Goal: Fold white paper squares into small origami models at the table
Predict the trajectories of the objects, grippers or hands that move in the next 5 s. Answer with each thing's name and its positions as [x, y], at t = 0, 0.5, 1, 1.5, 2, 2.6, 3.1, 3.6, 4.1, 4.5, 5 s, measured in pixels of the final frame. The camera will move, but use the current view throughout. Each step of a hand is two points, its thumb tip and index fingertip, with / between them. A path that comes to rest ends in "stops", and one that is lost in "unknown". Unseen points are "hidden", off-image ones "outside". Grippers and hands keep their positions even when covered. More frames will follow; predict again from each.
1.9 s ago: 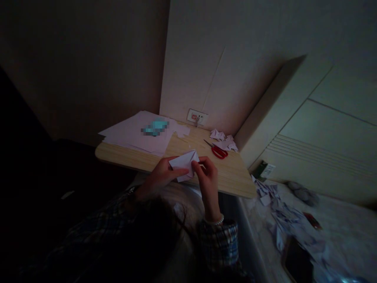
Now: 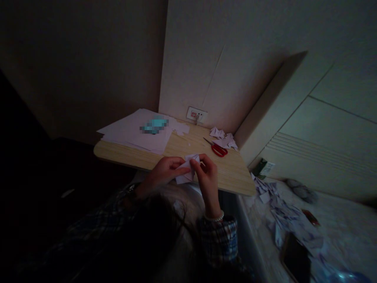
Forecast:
folded white origami paper: [187, 169] [187, 170] [185, 170] [185, 169] [184, 169] [183, 171] [182, 171] [182, 161] [188, 160] [185, 159] [187, 163]
left hand: [193, 169]/[190, 169] [192, 171]/[187, 174] [192, 169]/[185, 170] [191, 166]/[185, 169] [187, 160]/[183, 162] [188, 161]/[184, 161] [190, 159]/[184, 158] [187, 158]/[181, 158] [190, 166]/[186, 159] [190, 162]/[181, 164] [191, 167]/[188, 163]

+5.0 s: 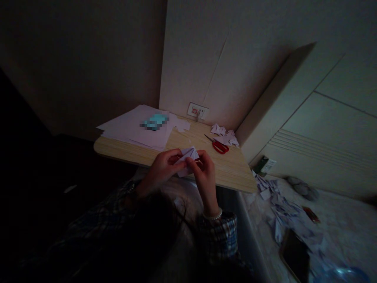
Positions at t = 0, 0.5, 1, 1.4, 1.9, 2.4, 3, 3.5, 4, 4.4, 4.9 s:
folded white origami paper: [187, 160] [194, 160] [182, 156] [180, 158] [187, 159] [184, 156] [182, 154] [182, 150] [180, 155] [181, 156] [186, 165]
left hand: [192, 163]/[189, 160] [188, 160]/[186, 157] [183, 155]/[187, 151] [185, 157]/[182, 153] [189, 162]/[185, 155] [185, 157]/[180, 150] [185, 155]/[179, 149] [188, 154]/[187, 154] [187, 159]/[184, 156] [186, 160]/[184, 157] [191, 165]/[184, 158]
right hand: [188, 158]/[189, 159] [200, 166]/[193, 166] [192, 166]/[182, 163] [196, 161]/[187, 154] [194, 158]/[196, 159] [188, 160]/[189, 160] [182, 163]/[183, 167] [190, 166]/[183, 149] [186, 160]/[188, 160] [186, 162]/[189, 163] [192, 158]/[193, 162]

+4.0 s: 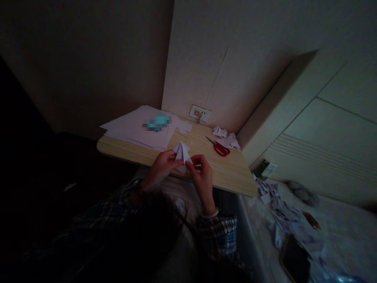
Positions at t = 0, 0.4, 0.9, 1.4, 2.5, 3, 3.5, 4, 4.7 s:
folded white origami paper: [182, 156] [183, 157] [187, 166] [189, 166] [189, 164] [192, 158] [186, 158] [179, 153] [178, 151]
left hand: [189, 161]/[185, 157] [188, 161]/[185, 158] [193, 166]/[186, 160] [193, 165]/[189, 163] [189, 161]/[188, 158] [187, 157]/[186, 149] [187, 159]/[187, 155] [182, 154]/[181, 149] [180, 151]/[178, 146]
right hand: [187, 162]/[190, 162] [187, 163]/[191, 164] [193, 160]/[194, 163] [195, 159]/[195, 162] [196, 159]/[195, 160] [198, 162]/[194, 161] [198, 167]/[186, 167] [187, 164]/[186, 156] [187, 165]/[189, 153]

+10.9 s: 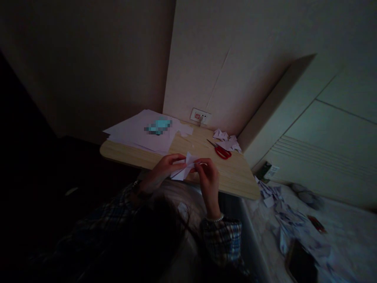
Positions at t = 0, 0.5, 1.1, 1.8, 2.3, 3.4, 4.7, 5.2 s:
right hand: [197, 164]/[196, 165] [193, 166]/[190, 166] [192, 167]/[190, 168] [192, 167]/[190, 168] [197, 165]/[193, 167] [195, 162]/[199, 165] [196, 162]/[195, 166] [193, 163]/[197, 172]

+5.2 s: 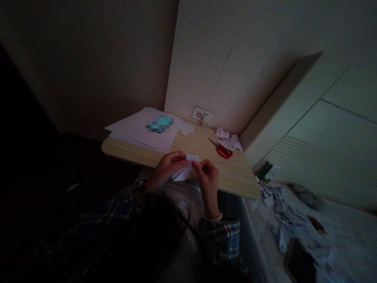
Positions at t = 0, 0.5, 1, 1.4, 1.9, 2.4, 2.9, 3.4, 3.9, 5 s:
folded white origami paper: [186, 167] [183, 169] [188, 165] [189, 163] [181, 153] [182, 157] [183, 160] stops
left hand: [193, 162]/[187, 162] [191, 161]/[187, 159] [192, 162]/[188, 158] [191, 162]/[188, 156] [184, 152]/[181, 148] [187, 157]/[185, 152] [189, 157]/[186, 154] [188, 157]/[184, 153] [188, 159]/[184, 155] [190, 161]/[182, 157]
right hand: [195, 162]/[198, 171] [191, 163]/[195, 171] [193, 162]/[194, 167] [197, 161]/[197, 163] [188, 169]/[186, 163] [194, 165]/[191, 164] [193, 165]/[190, 165] [196, 161]/[197, 163] [197, 161]/[197, 166] [195, 161]/[194, 167]

